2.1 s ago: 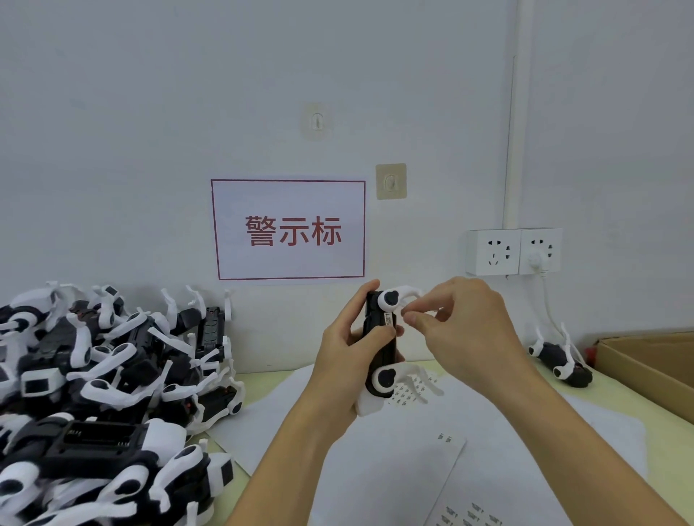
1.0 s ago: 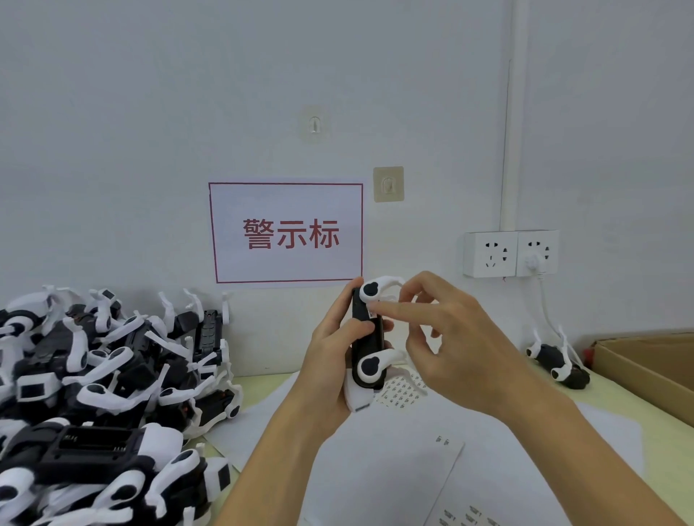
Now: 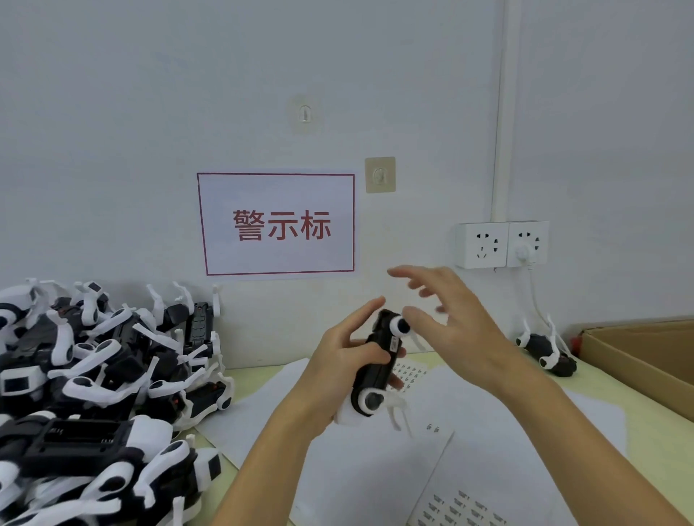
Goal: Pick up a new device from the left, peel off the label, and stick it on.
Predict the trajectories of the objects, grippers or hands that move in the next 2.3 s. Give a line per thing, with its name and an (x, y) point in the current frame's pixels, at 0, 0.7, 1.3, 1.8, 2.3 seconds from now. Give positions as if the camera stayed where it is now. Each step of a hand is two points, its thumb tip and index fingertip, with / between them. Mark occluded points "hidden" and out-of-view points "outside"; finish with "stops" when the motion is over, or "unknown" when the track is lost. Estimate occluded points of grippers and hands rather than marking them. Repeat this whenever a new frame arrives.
black and white toy robot dog: (376, 363) (383, 331) (381, 335) (407, 373) (630, 296)
small white printed label: (381, 318) (399, 329) (397, 339) (425, 370) hidden
left hand: (387, 356)/(392, 299) (364, 318)/(341, 313) (371, 324)/(348, 298) (380, 336)/(373, 342) (363, 390)/(375, 391)
right hand: (404, 310)/(384, 281) (404, 309)/(405, 318) (412, 329)/(404, 330) (436, 355)/(417, 364) (604, 334)/(606, 315)

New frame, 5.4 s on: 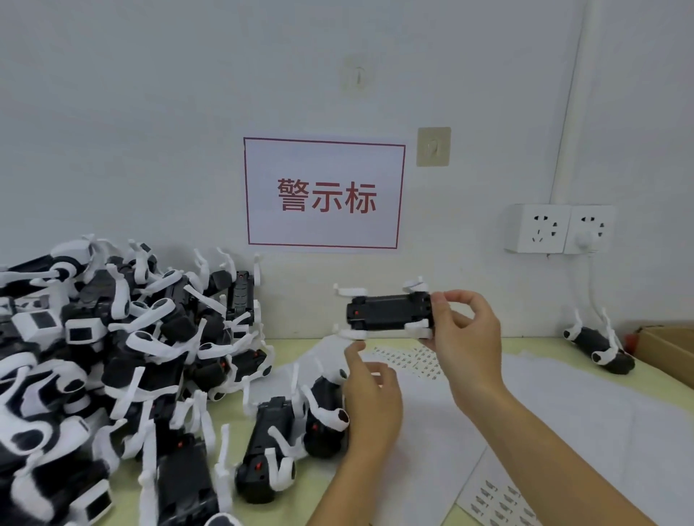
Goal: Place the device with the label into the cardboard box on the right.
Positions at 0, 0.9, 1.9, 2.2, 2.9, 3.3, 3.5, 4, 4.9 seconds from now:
black and white toy robot dog: (390, 312) (401, 348) (423, 359) stops
left hand: (381, 365)/(369, 340) (412, 354)/(386, 328) (419, 371)/(403, 333) (425, 384)/(421, 342) (422, 385)/(427, 348) (420, 389)/(428, 352) stops
right hand: (436, 292)/(439, 299) (418, 324)/(402, 305) (454, 352)/(443, 323) (462, 356)/(448, 336) (516, 378)/(490, 361) (512, 384)/(485, 369) (505, 383)/(480, 373) (498, 385)/(474, 375) (494, 387)/(469, 378)

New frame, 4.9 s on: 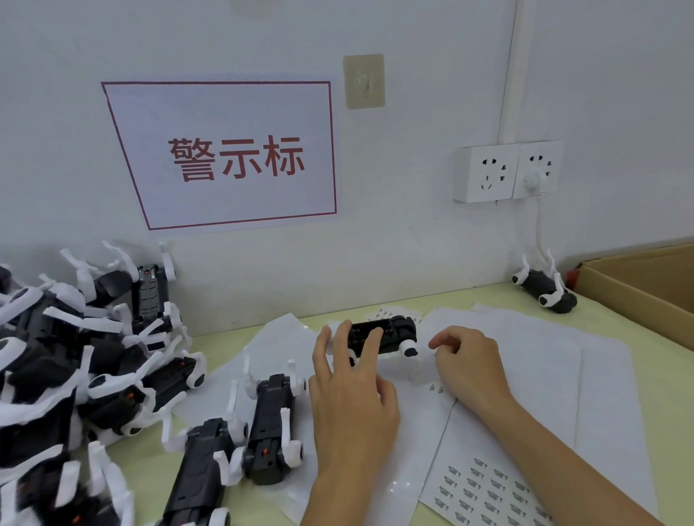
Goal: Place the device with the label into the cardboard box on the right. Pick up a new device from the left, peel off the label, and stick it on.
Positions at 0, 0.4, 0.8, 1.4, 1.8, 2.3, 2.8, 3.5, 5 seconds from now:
black and white toy robot dog: (380, 335) (379, 336) (379, 335) (378, 335) (367, 336) (354, 337) stops
nearly empty white label backing sheet: (399, 442) (399, 442) (399, 442) (399, 442) (401, 442) (403, 432) (431, 454) (432, 455) (440, 456)
left hand: (373, 379)/(380, 330) (373, 383)/(380, 333) (371, 392)/(377, 336) (370, 391)/(375, 333) (364, 401)/(364, 349) (449, 366)/(448, 359) (434, 374)/(445, 375) (432, 377)/(448, 384) (416, 361)/(423, 373)
right hand: (450, 353)/(426, 348) (453, 353)/(428, 349) (454, 344)/(430, 341) (440, 371)/(441, 382) (437, 384)/(437, 366) (443, 372)/(449, 341) (442, 378)/(445, 345) stops

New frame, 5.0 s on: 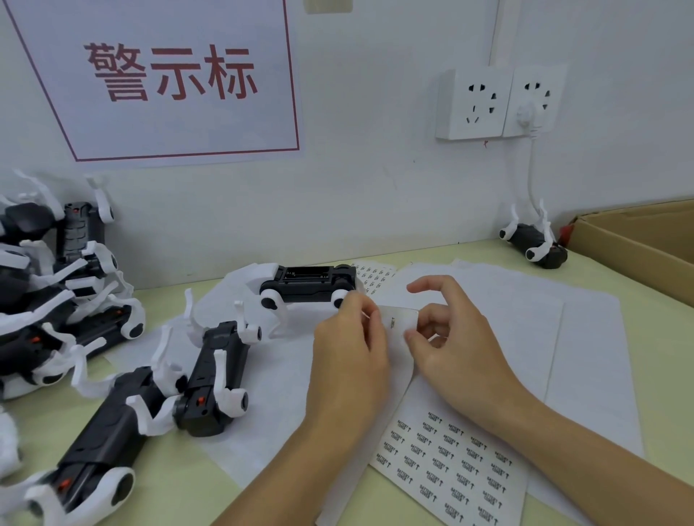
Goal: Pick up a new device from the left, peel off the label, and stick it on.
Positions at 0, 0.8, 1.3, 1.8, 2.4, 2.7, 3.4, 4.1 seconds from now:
small white printed label: hidden hidden (416, 309) (401, 310) (390, 304) (387, 303) (402, 326) (407, 313)
nearly empty white label backing sheet: (382, 407) (360, 437) stops
left hand: (375, 309)/(381, 321) (403, 312)/(406, 310) (392, 316)/(410, 301) (396, 315)/(407, 314) (387, 311)/(387, 297) (387, 307)/(391, 311) (399, 334)/(395, 340) (372, 311)/(379, 337)
right hand: (405, 328)/(405, 291) (403, 314)/(386, 310) (423, 332)/(417, 322) (417, 330)/(397, 318) (416, 329)/(389, 313) (417, 330)/(384, 310) (415, 324)/(398, 326) (412, 308)/(407, 317)

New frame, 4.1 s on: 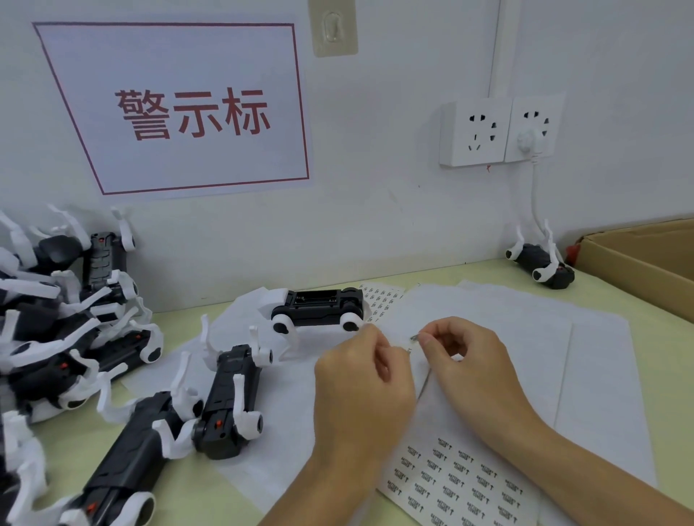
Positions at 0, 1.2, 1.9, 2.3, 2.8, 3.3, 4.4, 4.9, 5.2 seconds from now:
black and white toy robot dog: (318, 308) (362, 274) (368, 244) (373, 239) (371, 229) (371, 228) (368, 224) (365, 218) (363, 211)
small white printed label: (415, 337) (434, 308) (416, 203) (398, 211) (394, 206) (395, 209) (392, 204) hidden hidden
left hand: (381, 337)/(387, 363) (389, 256)/(371, 272) (385, 257)/(419, 183) (394, 252)/(417, 185) (397, 231)/(416, 174) (390, 222)/(414, 170) (390, 209)/(410, 169) (382, 202)/(402, 159) (384, 195)/(402, 149)
right hand: (420, 332)/(415, 342) (444, 309)/(436, 313) (415, 198)/(408, 207) (398, 193)/(392, 197) (393, 191)/(391, 197) (400, 192)/(393, 197) (398, 189)/(396, 201) (393, 188)/(388, 198) (390, 184)/(381, 194)

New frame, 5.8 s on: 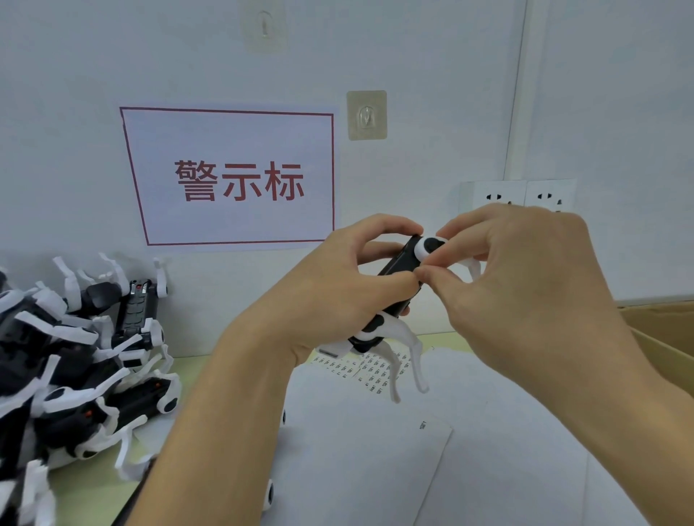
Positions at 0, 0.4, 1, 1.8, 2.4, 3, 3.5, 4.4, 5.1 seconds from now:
black and white toy robot dog: (391, 291) (391, 289) (390, 289) (401, 285) (387, 292) (392, 308) (398, 337) (426, 308) (620, 295)
small white printed label: hidden hidden hidden (424, 279) hidden hidden hidden (443, 317) hidden
left hand: (414, 280)/(433, 236) (414, 276)/(433, 232) (417, 278)/(434, 233) (409, 285)/(446, 222) (416, 274)/(424, 225) (422, 298)/(417, 276) (428, 346)/(423, 321) (405, 287)/(389, 289) (382, 371)/(399, 384)
right hand: (415, 271)/(410, 276) (415, 260)/(421, 262) (409, 259)/(431, 252) (421, 276)/(414, 237) (417, 286)/(396, 252) (425, 280)/(410, 247) (422, 339)/(410, 300) (470, 311)/(445, 301) (626, 311)/(602, 302)

